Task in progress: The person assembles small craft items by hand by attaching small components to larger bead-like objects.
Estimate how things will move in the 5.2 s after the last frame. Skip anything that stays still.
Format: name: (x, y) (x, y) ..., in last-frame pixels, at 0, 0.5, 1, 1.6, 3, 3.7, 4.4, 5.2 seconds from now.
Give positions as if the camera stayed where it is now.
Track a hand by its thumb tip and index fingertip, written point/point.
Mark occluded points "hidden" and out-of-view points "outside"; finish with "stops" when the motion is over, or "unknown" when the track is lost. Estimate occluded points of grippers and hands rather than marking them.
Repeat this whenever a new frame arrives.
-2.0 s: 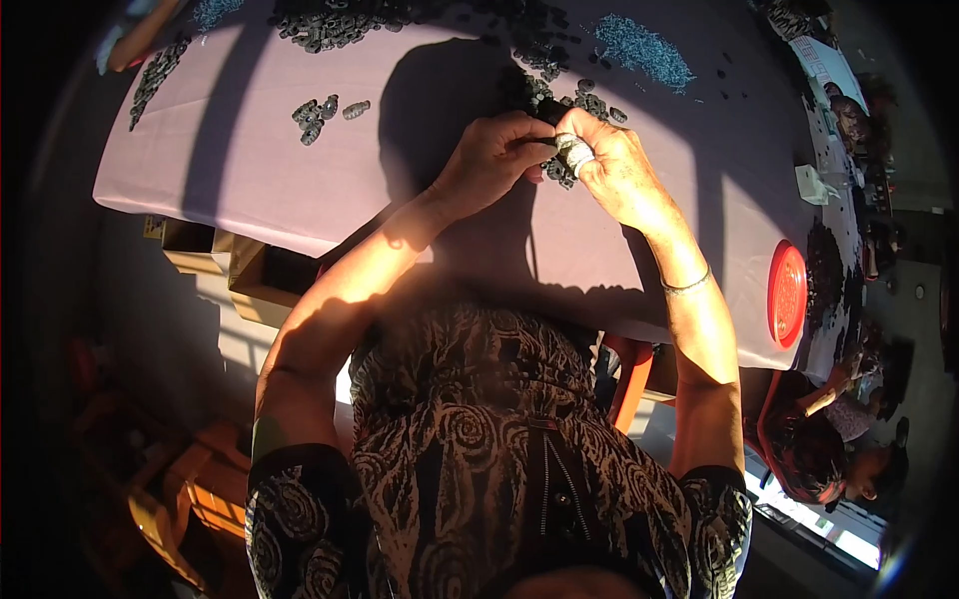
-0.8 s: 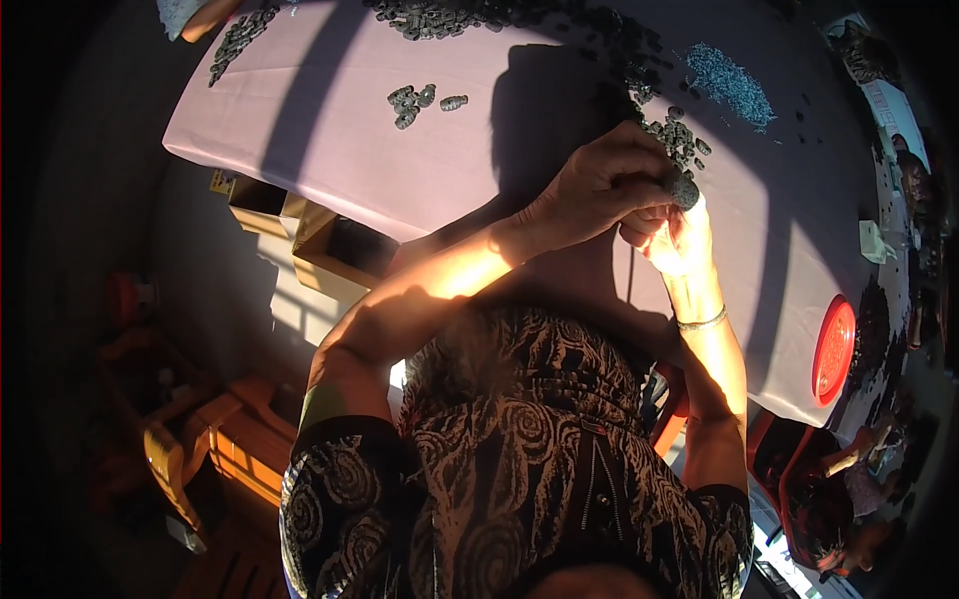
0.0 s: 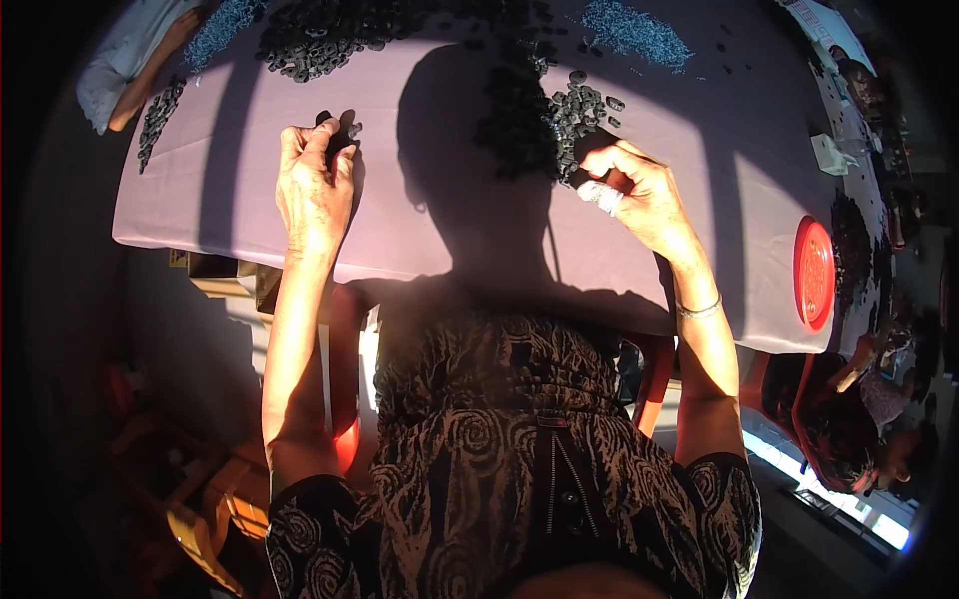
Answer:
black oval plastic piece: (370, 147) (340, 149) stops
black oval plastic piece: hidden hidden hidden (544, 123) (527, 111) (541, 120) (526, 104) (537, 115)
left hand: (348, 150)/(345, 126) (523, 139)/(525, 117) (520, 126)/(521, 111) (531, 128)/(545, 115) (520, 112)/(531, 102) (540, 130)/(547, 120) (519, 106)/(528, 95) (532, 120)/(540, 108)
right hand: (587, 186)/(594, 170) (589, 150)/(594, 137) (634, 124)/(632, 124) (633, 126)/(634, 132) (580, 125)/(574, 115) (564, 124)/(563, 116) (618, 139)/(617, 137) (602, 158)/(593, 150)

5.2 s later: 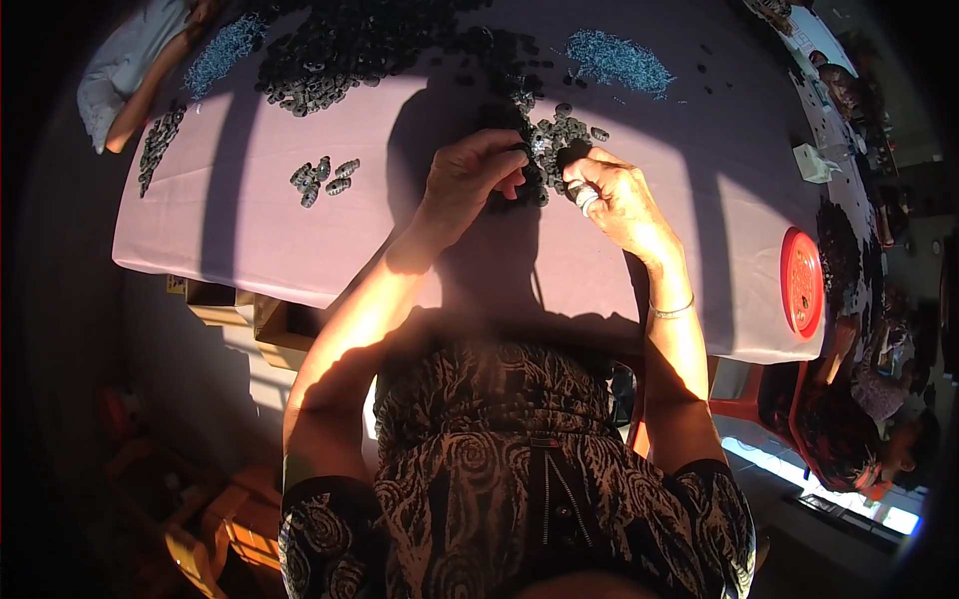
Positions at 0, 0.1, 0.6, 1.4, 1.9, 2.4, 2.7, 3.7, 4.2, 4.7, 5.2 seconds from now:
black oval plastic piece: (523, 150) (527, 153) (542, 166) (543, 171) (542, 172) (544, 177) (539, 170) (550, 169) hidden hidden hidden
left hand: (518, 155)/(526, 143) (522, 157)/(530, 145) (540, 176)/(547, 167) (542, 179)/(549, 167) (542, 180)/(550, 170) (544, 184)/(549, 175) (541, 178)/(549, 168) (545, 186)/(548, 174) (354, 182)/(348, 170) (503, 188)/(504, 175) (513, 189)/(520, 175)
right hand: (586, 188)/(578, 180) (585, 172)/(570, 159) (565, 157)/(558, 151) (570, 171)/(563, 167) (568, 176)/(571, 176) (574, 183)/(570, 174) (568, 176)/(567, 171) (592, 151)/(564, 191) (582, 191)/(582, 184) (548, 206)/(540, 185) (555, 204)/(549, 183)

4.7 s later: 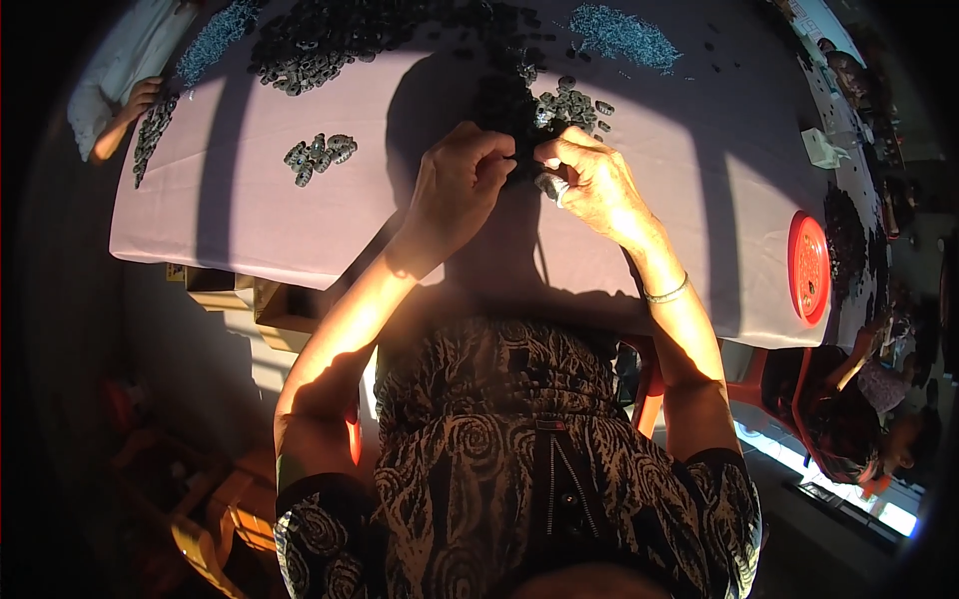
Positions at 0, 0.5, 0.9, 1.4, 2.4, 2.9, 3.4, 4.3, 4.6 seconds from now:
black oval plastic piece: hidden (528, 154) (542, 161) (523, 141) (479, 126) (485, 131) stops
left hand: (506, 161)/(507, 148) (517, 162)/(524, 148) (546, 179)/(539, 150) (517, 152)/(518, 140) (482, 133)/(483, 124) (487, 141)/(488, 128) stops
right hand: (553, 180)/(544, 159) (561, 178)/(554, 157) (556, 167)/(559, 148) (550, 159)/(547, 152) (540, 181)/(535, 160) (565, 155)/(562, 137) (561, 138)/(563, 117) (555, 166)/(563, 155) (565, 129)/(569, 118)

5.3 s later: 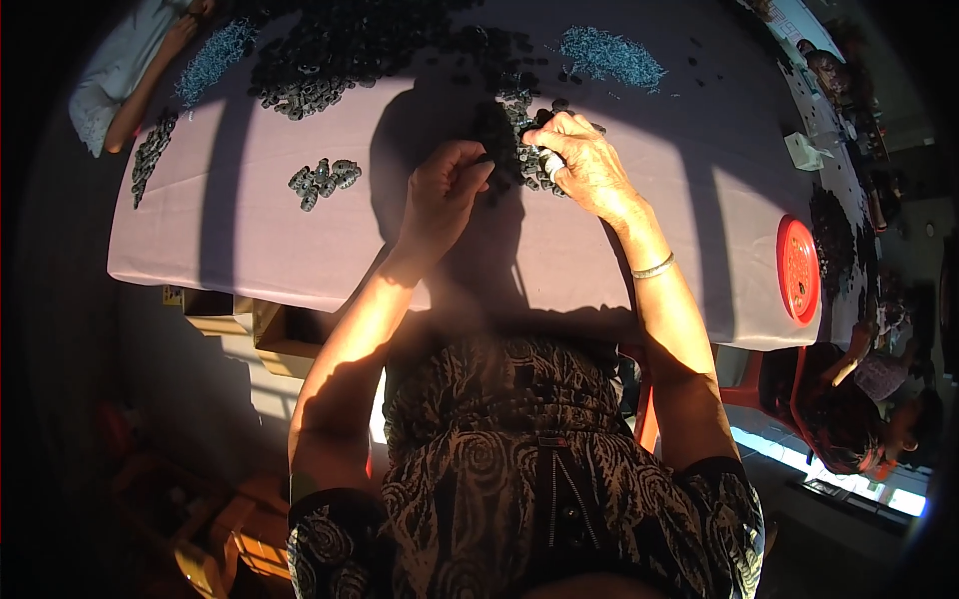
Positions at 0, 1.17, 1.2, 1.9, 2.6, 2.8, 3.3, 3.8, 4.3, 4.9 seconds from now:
black oval plastic piece: (487, 157) (486, 159) (487, 158) (485, 156) (487, 159) (488, 158) (505, 162) (512, 172) (483, 146) (486, 154)
left hand: (488, 167)/(485, 153) (487, 165)/(482, 156) (487, 166)/(483, 156) (488, 165)/(486, 151) (489, 167)/(486, 154) (489, 167)/(484, 157) (504, 171)/(504, 156) (511, 184)/(511, 172) (484, 156)/(484, 141) (487, 163)/(485, 148)
right hand: (555, 165)/(532, 144) (551, 155)/(548, 145) (555, 153)/(553, 145) (605, 168)/(604, 168) (537, 120)/(531, 108) (536, 123)/(530, 116) (547, 161)/(545, 155) (545, 173)/(535, 167) (609, 139)/(603, 136) (554, 179)/(542, 164)

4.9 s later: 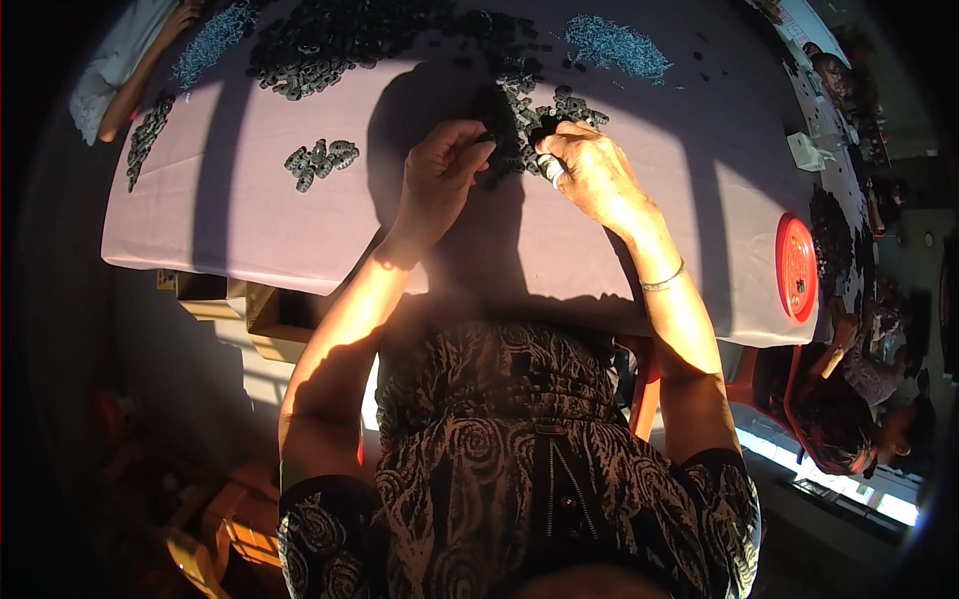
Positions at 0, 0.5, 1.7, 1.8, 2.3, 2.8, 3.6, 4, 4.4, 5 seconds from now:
black oval plastic piece: (489, 138) (492, 139) (507, 148) (511, 149) (517, 153) (522, 156) (512, 161) (509, 156) (536, 157) (516, 136)
left hand: (489, 147)/(487, 133) (492, 147)/(491, 135) (506, 161)/(505, 146) (509, 161)/(507, 148) (514, 162)/(513, 152) (519, 167)/(517, 156) (512, 170)/(514, 163) (508, 163)/(512, 154) (528, 168)/(533, 153) (509, 151)/(510, 139)
right hand: (556, 165)/(544, 150) (558, 163)/(548, 155) (538, 136)/(527, 125) (536, 138)/(527, 128) (536, 146)/(527, 142) (544, 153)/(534, 149) (533, 156)/(532, 164) (537, 152)/(524, 149) (558, 134)/(547, 183) (579, 131)/(548, 177)

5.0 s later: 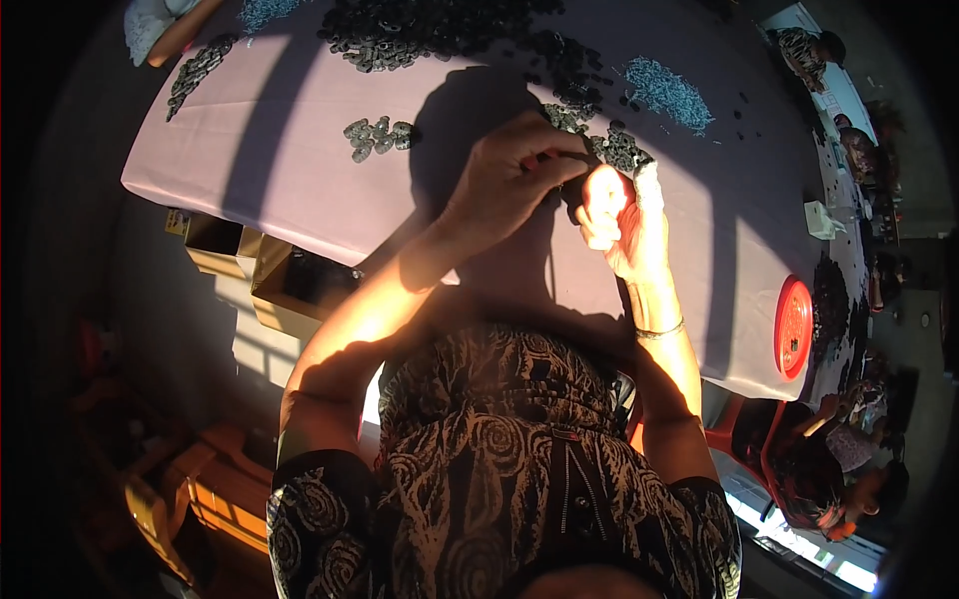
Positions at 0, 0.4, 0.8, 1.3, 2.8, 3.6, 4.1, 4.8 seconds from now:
black oval plastic piece: (581, 157) hidden hidden hidden hidden (438, 144) stops
black oval plastic piece: hidden hidden hidden hidden (584, 177) (563, 161) (559, 162) (551, 163)
left hand: (572, 170)/(576, 159) (433, 158)/(439, 139) (512, 173)/(519, 135) (567, 163)/(576, 145) (577, 191)/(583, 169) (561, 166)/(567, 154) (557, 168)/(559, 155) (551, 170)/(555, 157)
right hand: (635, 166)/(599, 202) (548, 204)/(552, 175) (575, 184)/(578, 162) (643, 190)/(646, 185) (596, 179)/(597, 175) (639, 176)/(630, 174) (646, 172)/(641, 168) (619, 179)/(612, 179)

